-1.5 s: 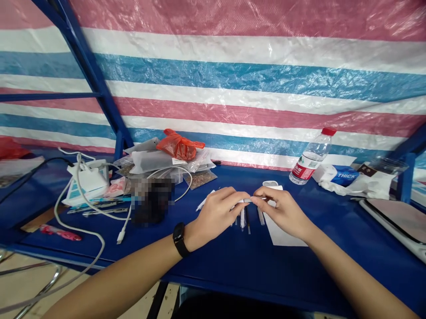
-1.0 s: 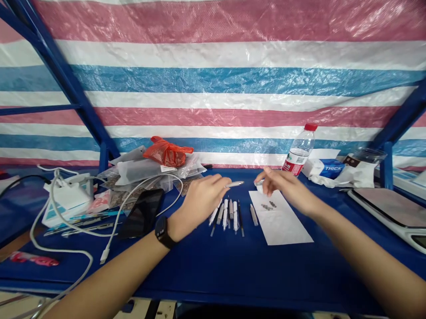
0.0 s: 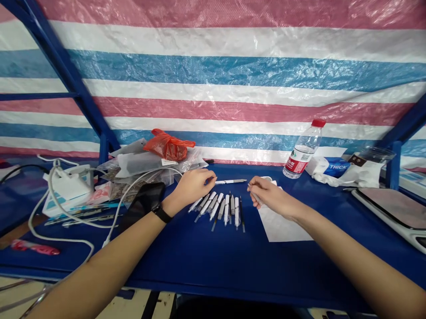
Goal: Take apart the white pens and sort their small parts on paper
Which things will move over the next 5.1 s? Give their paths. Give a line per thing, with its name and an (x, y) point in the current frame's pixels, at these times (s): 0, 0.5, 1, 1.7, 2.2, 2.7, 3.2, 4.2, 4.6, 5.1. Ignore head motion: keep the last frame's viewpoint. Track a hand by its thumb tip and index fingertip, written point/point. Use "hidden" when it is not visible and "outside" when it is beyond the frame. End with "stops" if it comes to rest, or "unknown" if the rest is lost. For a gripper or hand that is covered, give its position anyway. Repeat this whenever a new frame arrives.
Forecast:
white pen barrel: (237, 212) (239, 205) (246, 204) (242, 206) (246, 204) (232, 206) (242, 222) (247, 229) (244, 224) (244, 231)
black ink refill: (242, 215) (240, 200) (238, 187) (227, 186) (229, 183) (225, 176) (254, 206) (254, 204) (246, 195) (259, 202)
grey pen grip with tip: (232, 205) (232, 205) (232, 205) (232, 205) (232, 205) (232, 205) hidden hidden hidden (279, 178)
left hand: (212, 179)/(213, 184) (215, 176)/(216, 181) (239, 190)/(239, 196) (223, 169)/(215, 173) (240, 193)/(237, 193) (235, 185)/(229, 178) (250, 219)/(252, 216) (257, 228)/(252, 219) (253, 220)/(251, 207) (258, 227)/(255, 217)
right hand: (249, 186)/(251, 192) (237, 207)/(244, 212) (241, 205)/(248, 203) (230, 204)/(246, 212) (233, 207)/(241, 205) (272, 197)/(277, 199) (270, 196)/(275, 198) (258, 187)/(259, 191) (249, 191)/(251, 199) (274, 166)/(268, 167)

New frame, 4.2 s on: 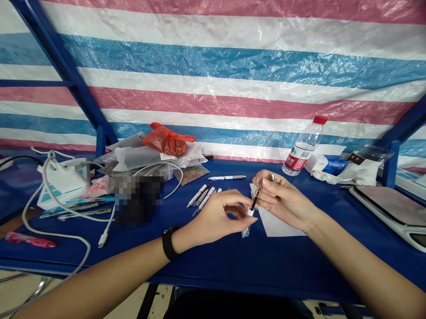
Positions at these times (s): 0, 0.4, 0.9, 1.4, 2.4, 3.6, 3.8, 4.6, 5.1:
white pen barrel: (248, 222) (246, 218) (244, 225) (242, 224) (234, 198) (235, 195) (239, 195) (229, 174) (227, 174)
black ink refill: (255, 198) (247, 190) (259, 197) (258, 196) hidden hidden hidden hidden hidden
grey pen grip with tip: hidden hidden (280, 172) (276, 174) (254, 192) (246, 193) (249, 194) (239, 176) (236, 176)
left hand: (257, 222)/(252, 214) (253, 214)/(251, 202) (258, 221)/(255, 212) (257, 220)/(254, 211) (244, 200)/(247, 198) (238, 195)/(241, 194) (235, 197)/(242, 194) (230, 179)/(229, 178) (204, 187)/(200, 191)
right hand: (260, 181)/(260, 186) (250, 185)/(252, 193) (276, 160)/(270, 162) (274, 168)/(269, 165) (247, 184)/(265, 198) (242, 185)/(259, 206) (243, 179)/(261, 204) (273, 164)/(273, 176) (263, 172)/(267, 183)

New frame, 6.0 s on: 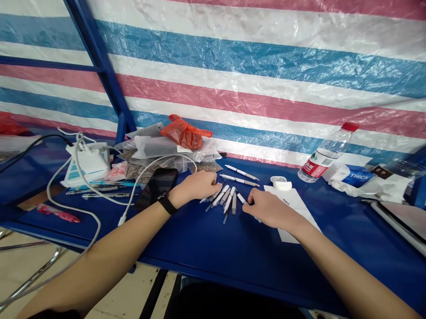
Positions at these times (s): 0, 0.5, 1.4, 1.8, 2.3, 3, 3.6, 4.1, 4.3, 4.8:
white pen barrel: (244, 201) (250, 194) (258, 189) (263, 187) (260, 191) (270, 196) (268, 181) (300, 189) (297, 193) (292, 181)
grey pen grip with tip: (234, 203) (234, 203) (233, 186) (233, 179) (232, 166) (250, 184) (252, 189) (237, 174) (239, 176) (242, 178)
black ink refill: hidden hidden (249, 188) (252, 184) (244, 182) (262, 196) (262, 197) (248, 190) (250, 194) (251, 200)
left hand: (220, 184)/(212, 189) (223, 183)/(213, 189) (229, 172)/(226, 181) (250, 181)/(240, 182) (234, 158)/(224, 163) (257, 181)/(242, 179) (268, 203)/(258, 194) (249, 180)/(235, 182) (252, 184)/(238, 185) (254, 187)/(243, 184)
right hand: (242, 205)/(249, 208) (246, 197)/(247, 206) (243, 193)/(248, 197) (244, 189)/(248, 187) (250, 187)/(247, 194) (264, 177)/(262, 188) (260, 176)/(251, 178) (289, 198)/(295, 204) (288, 202)/(293, 207) (275, 193)/(276, 196)

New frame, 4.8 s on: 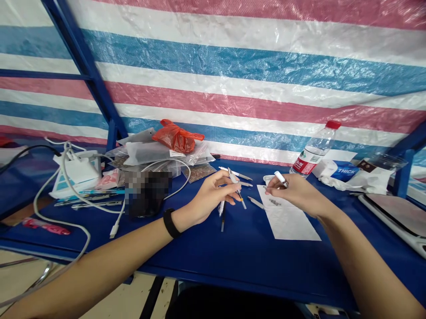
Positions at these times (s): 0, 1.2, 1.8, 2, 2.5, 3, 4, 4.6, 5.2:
white pen barrel: (282, 179) (259, 198) (277, 185) (273, 186) (270, 189) (258, 195) (252, 205) (252, 203) (258, 197)
grey pen grip with tip: (234, 179) (219, 167) (235, 176) (234, 175) (230, 172) (225, 167) (222, 164) (220, 162) (231, 173)
black ink refill: (242, 200) (232, 187) (247, 183) (245, 184) (240, 185) (236, 185) (232, 186) (231, 185) (240, 186)
left hand: (244, 187)/(234, 185) (220, 157)/(212, 164) (247, 182)/(242, 180) (246, 181)/(241, 181) (243, 177)/(237, 178) (235, 170)/(227, 172) (232, 166)/(226, 168) (231, 163)/(224, 167) (241, 177)/(232, 180)
right hand: (266, 192)/(268, 195) (237, 205)/(236, 206) (250, 187)/(251, 193) (246, 190)/(249, 195) (243, 194)/(246, 196) (234, 204)/(238, 203) (231, 207)/(230, 221) (233, 205)/(232, 222) (237, 196)/(238, 215)

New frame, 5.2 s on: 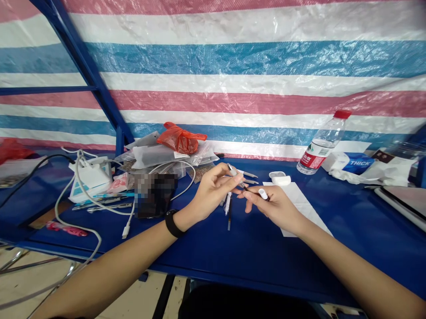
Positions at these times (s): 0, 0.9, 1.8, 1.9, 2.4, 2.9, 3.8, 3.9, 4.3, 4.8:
white pen barrel: (264, 195) (271, 188) (269, 187) (270, 187) (269, 188) (259, 182) (255, 190) (257, 191) (258, 187) (254, 187)
grey pen grip with tip: (234, 171) (240, 182) (249, 195) (249, 193) (234, 179) (216, 162) (234, 181) (238, 183) (234, 180) (234, 179)
black ink refill: (244, 184) hidden hidden hidden (251, 184) (236, 169) hidden hidden hidden hidden
left hand: (244, 175)/(236, 178) (254, 190)/(249, 187) (258, 201)/(256, 197) (258, 199)/(255, 196) (250, 183)/(242, 181) (234, 163)/(224, 165) (253, 190)/(247, 184) (255, 192)/(250, 186) (250, 185)/(247, 183) (247, 187)/(244, 182)
right hand: (242, 194)/(244, 214) (249, 189)/(248, 208) (250, 173)/(252, 191) (251, 174)/(255, 190) (263, 167)/(250, 177) (257, 179)/(248, 182) (253, 181)/(242, 185) (251, 184)/(246, 183) (249, 188)/(248, 186) (248, 186)/(247, 182)

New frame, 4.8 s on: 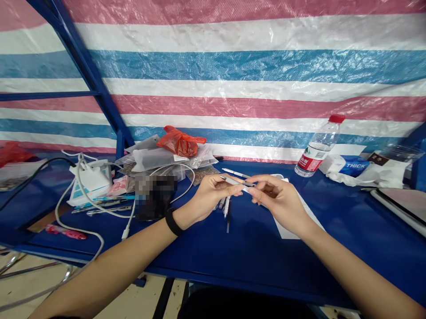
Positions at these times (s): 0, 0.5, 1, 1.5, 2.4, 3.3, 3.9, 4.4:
white pen barrel: (252, 190) (253, 193) (255, 191) (256, 188) (269, 167) (243, 180) stops
grey pen grip with tip: (232, 182) (234, 184) (236, 183) (233, 179) (256, 154) (229, 177) stops
grey pen grip with tip: (260, 202) (260, 202) (260, 202) (260, 202) (260, 202) (260, 202) (266, 191) (271, 182)
white pen barrel: hidden hidden hidden hidden (210, 195) (212, 191) (209, 178) (208, 180)
left hand: (245, 189)/(242, 184) (246, 190)/(244, 183) (249, 191)/(247, 186) (249, 187)/(247, 183) (222, 159)/(227, 164) (212, 191)/(209, 194) (209, 179)/(209, 185) (212, 190)/(208, 194)
right hand: (246, 188)/(245, 184) (248, 185)/(244, 183) (243, 193)/(251, 191) (245, 189)/(248, 187) (266, 169)/(264, 176) (261, 176)/(260, 182) (255, 191)/(259, 195) (265, 172)/(269, 176)

